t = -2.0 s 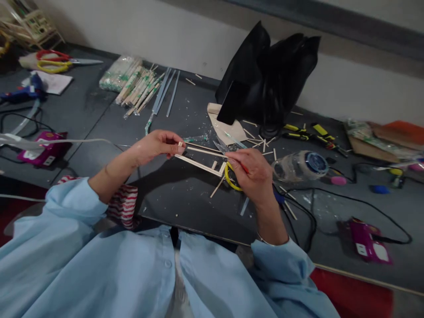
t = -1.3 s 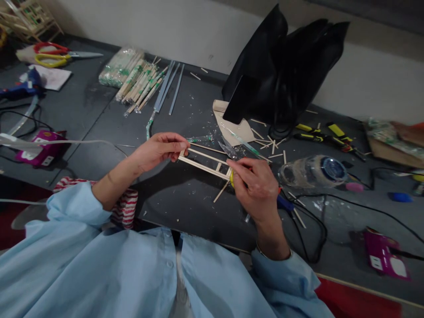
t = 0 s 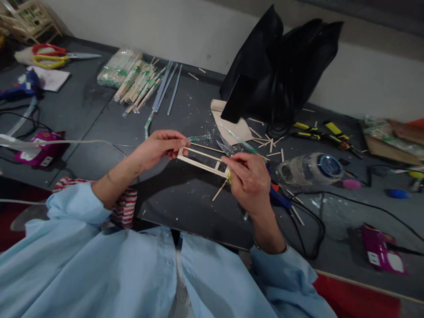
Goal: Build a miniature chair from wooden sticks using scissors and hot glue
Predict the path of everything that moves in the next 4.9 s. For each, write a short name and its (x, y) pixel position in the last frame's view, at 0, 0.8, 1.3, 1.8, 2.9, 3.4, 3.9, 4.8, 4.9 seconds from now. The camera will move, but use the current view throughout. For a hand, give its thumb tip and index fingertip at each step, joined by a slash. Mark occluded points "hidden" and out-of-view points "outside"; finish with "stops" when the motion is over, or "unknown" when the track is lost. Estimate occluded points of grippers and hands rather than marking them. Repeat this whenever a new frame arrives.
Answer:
wooden stick chair frame: (203, 163) (207, 164) (207, 164) (207, 167) (203, 178) stops
red and yellow scissors: (231, 168) (231, 168) (231, 168) (231, 168) (231, 168) (231, 168) (231, 168) (245, 164) (241, 165)
thin wooden stick: (204, 154) (206, 157) (206, 158) (207, 158) (218, 165) (216, 164) (215, 165) (214, 117) (212, 116)
left hand: (188, 143)/(189, 145) (190, 147)/(188, 146) (191, 149)/(188, 147) (190, 151)/(188, 148) (222, 163)/(216, 162) (217, 161)/(213, 162) (216, 161)/(212, 164) (204, 127)/(196, 135) (202, 125)/(195, 133)
right hand: (234, 167)/(220, 158) (232, 166)/(227, 161) (232, 165)/(227, 165) (234, 166)/(229, 166) (228, 165)/(223, 163) (224, 166)/(219, 165) (223, 166)/(218, 164) (234, 168)/(237, 146) (229, 171)/(233, 148)

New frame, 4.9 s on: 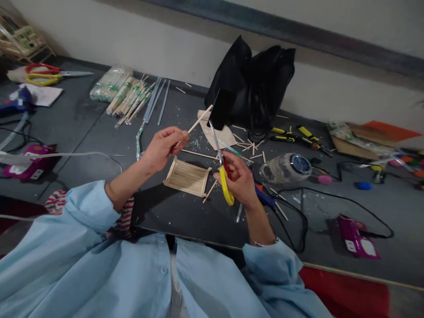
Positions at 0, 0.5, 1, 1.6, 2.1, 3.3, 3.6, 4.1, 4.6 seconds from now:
red and yellow scissors: (222, 166) (221, 165) (214, 171) stops
thin wooden stick: (195, 125) (201, 127) (217, 155) (217, 155) (218, 157) stops
left hand: (188, 133)/(182, 140) (190, 135)/(186, 142) (202, 158)/(202, 158) (203, 159)/(202, 160) (204, 161)/(202, 162) (205, 162)/(206, 163) (205, 162)/(206, 163) (207, 164)/(208, 165) (204, 164)/(207, 167)
right hand: (215, 173)/(218, 152) (217, 168)/(219, 154) (212, 175)/(209, 156) (213, 176)/(210, 156) (213, 174)/(210, 158) stops

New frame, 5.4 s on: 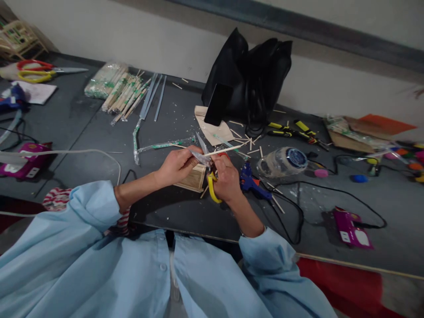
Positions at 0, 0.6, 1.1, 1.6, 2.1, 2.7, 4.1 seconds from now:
red and yellow scissors: (210, 169) (210, 170) (217, 165) (211, 168) (211, 170) (212, 169) (223, 159)
thin wooden stick: (214, 153) (213, 155) (199, 154) (196, 153) (196, 154) (194, 153) (186, 138)
left hand: (198, 157)/(202, 158) (197, 158)/(202, 159) (202, 156)/(203, 159) (198, 156)/(199, 154) (198, 156)/(197, 155) (198, 154)/(195, 157) (188, 140)/(194, 138)
right hand: (209, 171)/(205, 154) (208, 173)/(204, 155) (214, 167)/(211, 152) (210, 171)/(205, 157) (209, 171)/(205, 157) (210, 171)/(205, 157) (222, 163)/(222, 154)

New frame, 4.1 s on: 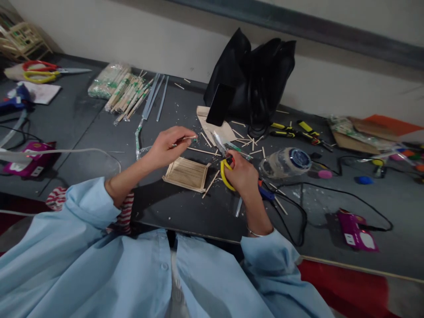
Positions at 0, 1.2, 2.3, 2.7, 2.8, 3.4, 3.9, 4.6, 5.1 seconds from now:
wooden stick chair frame: (187, 174) (187, 174) (196, 157) (195, 160) (196, 159) (196, 159) (197, 160) (191, 159) (192, 159)
thin wooden stick: (189, 138) hidden (195, 148) (196, 149) (197, 149) (196, 149) (196, 152) (193, 158) (195, 165)
left hand: (191, 140)/(197, 138) (166, 177)/(172, 162) (177, 152)/(176, 153) (181, 146)/(183, 148) (182, 146)/(183, 150) (182, 145)/(183, 150) (186, 148)/(184, 154) (177, 151)/(177, 154) (180, 152)/(180, 154)
right hand: (225, 163)/(225, 154) (215, 162)/(213, 165) (227, 158)/(222, 157) (221, 159)/(216, 156) (219, 159)/(215, 156) (220, 159)/(216, 158) (221, 157)/(217, 157) (214, 158)/(210, 159) (216, 157)/(212, 159)

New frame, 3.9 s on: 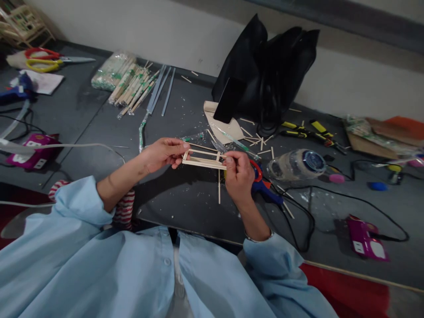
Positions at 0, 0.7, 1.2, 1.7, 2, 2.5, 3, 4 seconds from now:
wooden stick chair frame: (204, 159) (198, 158) (198, 158) (198, 157) (197, 156) (189, 154) stops
blue hot glue gun: (268, 192) (268, 192) (268, 192) (268, 192) (268, 192) (258, 189) (267, 197) (222, 185)
thin wooden stick: (205, 151) (200, 157) (201, 164) (191, 185) stops
left hand: (193, 146)/(190, 152) (183, 148)/(183, 152) (186, 150)/(186, 151) (176, 159)/(185, 160) (178, 166)/(178, 167) (184, 171)/(179, 171) (184, 174)/(182, 175) (181, 175)/(183, 174)
right hand: (229, 157)/(224, 157) (222, 158)/(217, 158) (223, 157)/(219, 158) (210, 173)/(207, 174) (219, 168)/(216, 166) (259, 193)/(260, 174) (266, 205)/(270, 195) (219, 185)/(218, 192)

